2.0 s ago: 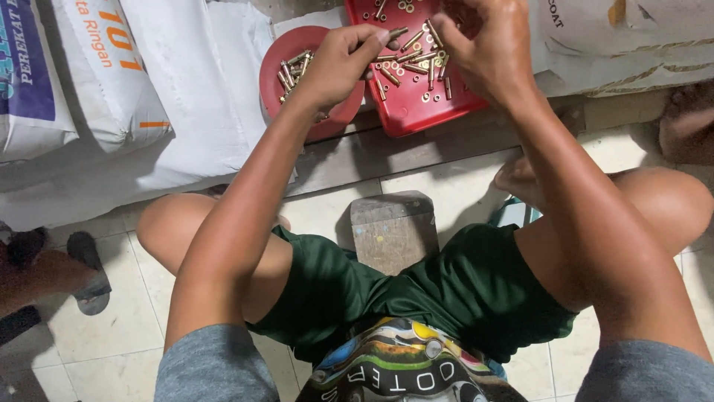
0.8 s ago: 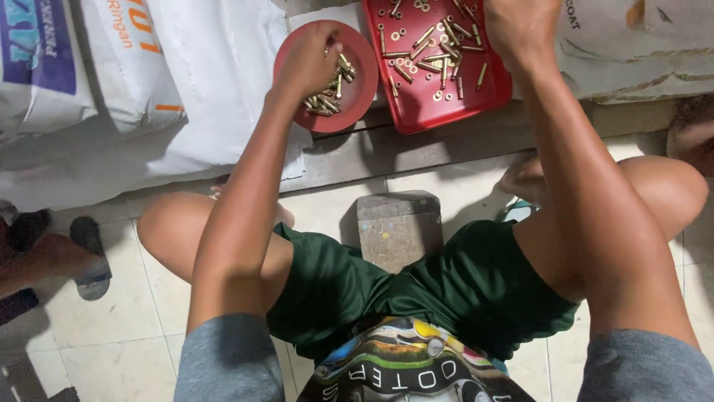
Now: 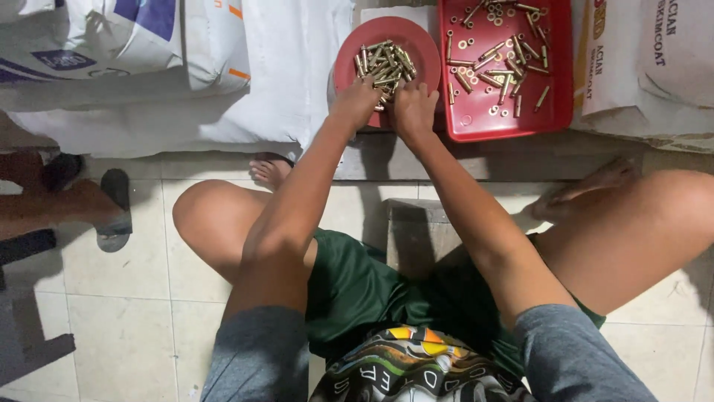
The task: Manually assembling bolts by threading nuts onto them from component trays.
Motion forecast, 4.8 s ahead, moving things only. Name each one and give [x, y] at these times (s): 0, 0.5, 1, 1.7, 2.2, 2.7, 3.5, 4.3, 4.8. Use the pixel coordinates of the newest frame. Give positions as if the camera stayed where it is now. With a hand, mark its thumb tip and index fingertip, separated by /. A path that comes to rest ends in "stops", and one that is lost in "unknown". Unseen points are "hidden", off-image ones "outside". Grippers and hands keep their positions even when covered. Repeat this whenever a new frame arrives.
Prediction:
brass anchor bolt: hidden hidden hidden hidden [454, 31] [545, 20] [534, 0] [532, 5] [532, 8]
left hand: [364, 102]/[372, 98] [372, 111]/[379, 100] [372, 100]/[381, 95] [392, 102]/[391, 85] [447, 47]/[451, 31] [537, 18]/[512, 36] outside/[498, 22] outside/[492, 23] outside/[495, 26]
right hand: [403, 99]/[402, 87] [397, 98]/[400, 90] [471, 63]/[478, 56] [423, 64]/[418, 60] [458, 26]/[462, 25] [560, 3]/[566, 26] outside/[548, 6] outside/[545, 2] [545, 1]/[544, 8]

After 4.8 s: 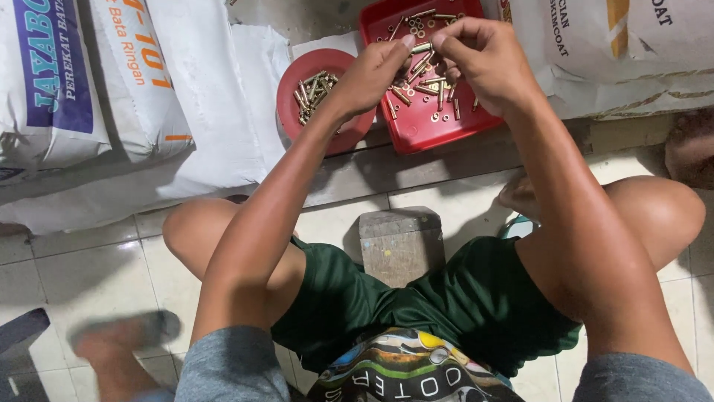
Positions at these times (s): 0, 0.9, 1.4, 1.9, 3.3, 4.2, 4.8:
left hand: [414, 39]/[393, 70] [411, 35]/[398, 69] [409, 36]/[393, 68] [420, 42]/[405, 73] [398, 55]/[398, 36] [315, 136]/[328, 120] [316, 131]/[320, 117]
right hand: [433, 38]/[433, 45] [431, 40]/[431, 30] [435, 39]/[436, 34] [438, 35]/[433, 37] [495, 18]/[492, 19] [345, 122]/[347, 118] [333, 125]/[348, 131]

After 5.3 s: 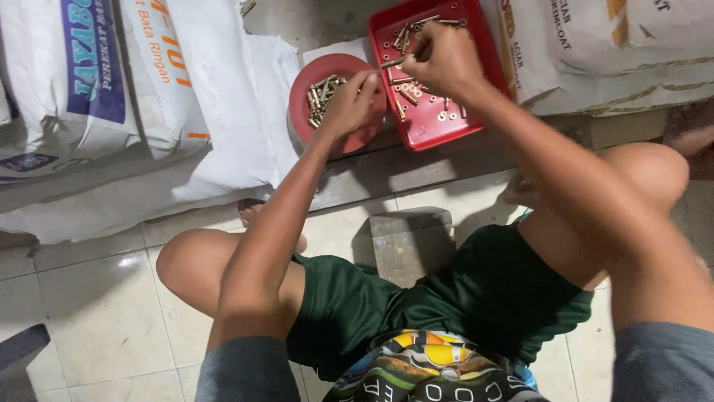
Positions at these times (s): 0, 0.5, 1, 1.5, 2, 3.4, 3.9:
brass anchor bolt: [393, 63] [446, 48] [450, 54] [446, 52] [449, 61] [440, 59] [439, 58]
left hand: [375, 78]/[382, 74] [436, 46]/[435, 64] [440, 46]/[432, 73] [436, 45]/[431, 71] [443, 54]/[443, 78] [445, 56]/[441, 62] [445, 54]/[443, 63]
right hand: [407, 62]/[417, 60] [453, 43]/[460, 58] [462, 49]/[466, 56] [460, 44]/[462, 54] [452, 63]/[457, 57] [452, 62]/[458, 59] [452, 60]/[460, 52]

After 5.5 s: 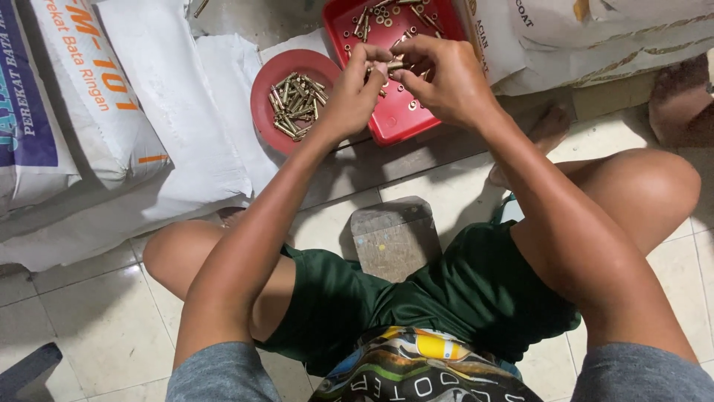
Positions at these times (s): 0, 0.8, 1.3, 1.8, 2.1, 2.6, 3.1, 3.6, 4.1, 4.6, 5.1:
brass anchor bolt: [392, 66] [410, 29] hidden hidden hidden hidden hidden hidden hidden hidden hidden
brass anchor bolt: hidden hidden hidden hidden hidden [323, 88] [400, 35] [394, 67] [394, 45] stops
left hand: [383, 64]/[388, 60] [398, 33]/outside [316, 46]/[287, 7] [299, 136]/[303, 129] [305, 132]/[304, 130] [312, 87]/[320, 99] [398, 44]/[374, 71] [386, 49]/[370, 83] [381, 42]/[365, 78] stops
right hand: [396, 70]/[392, 58] [424, 26]/[420, 20] unknown

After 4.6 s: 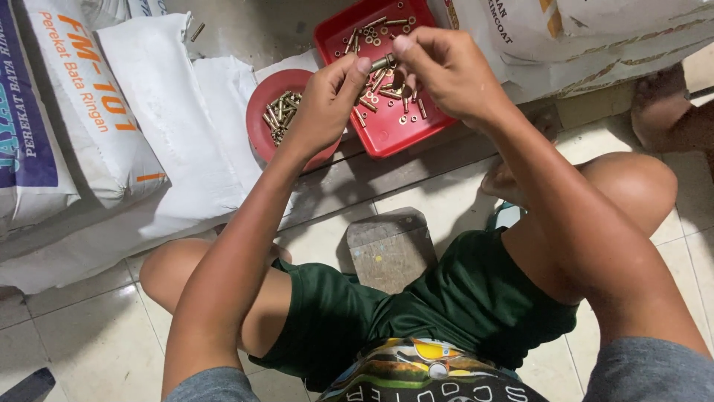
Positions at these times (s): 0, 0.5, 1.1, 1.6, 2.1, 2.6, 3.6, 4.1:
left hand: [366, 61]/[351, 95] [365, 61]/[353, 93] [374, 69]/[373, 86] [370, 64]/[368, 75] [375, 69]/[373, 81] [369, 65]/[369, 85] [369, 71]/[374, 89] [365, 70]/[368, 89]
right hand: [392, 46]/[396, 66] [391, 58]/[383, 50] [383, 61]/[396, 82] [387, 61]/[395, 76] [385, 58]/[386, 64] [383, 58]/[381, 52] [395, 70]/[381, 62] [404, 59]/[396, 45]

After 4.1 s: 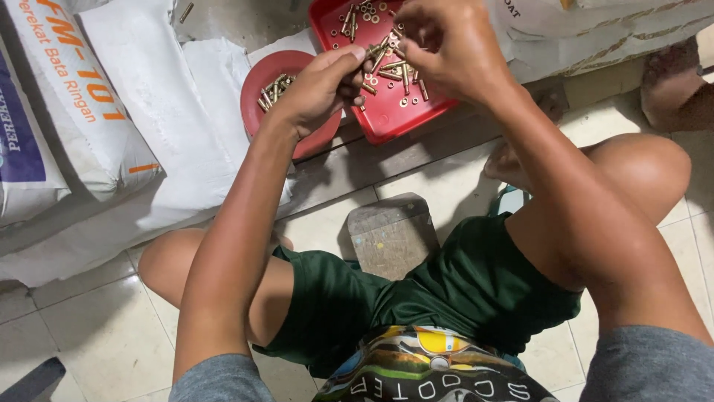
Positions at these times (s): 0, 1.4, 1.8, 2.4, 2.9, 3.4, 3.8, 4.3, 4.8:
brass anchor bolt: hidden hidden hidden hidden hidden [309, 93] [359, 48] [379, 41] [371, 48]
left hand: [364, 51]/[367, 72] [390, 37]/[386, 11] [319, 31]/outside [288, 131]/[287, 114] [283, 132]/[287, 115] [303, 102]/[305, 107] [349, 49]/[354, 67] [363, 27]/[352, 76] [357, 37]/[349, 76]
right hand: [405, 38]/[396, 22] [413, 24]/[418, 3] outside [307, 125]/[309, 112] [309, 128]/[307, 126] [319, 100]/[317, 96] [365, 37]/[367, 49] [394, 39]/[383, 10] [382, 37]/[391, 49]

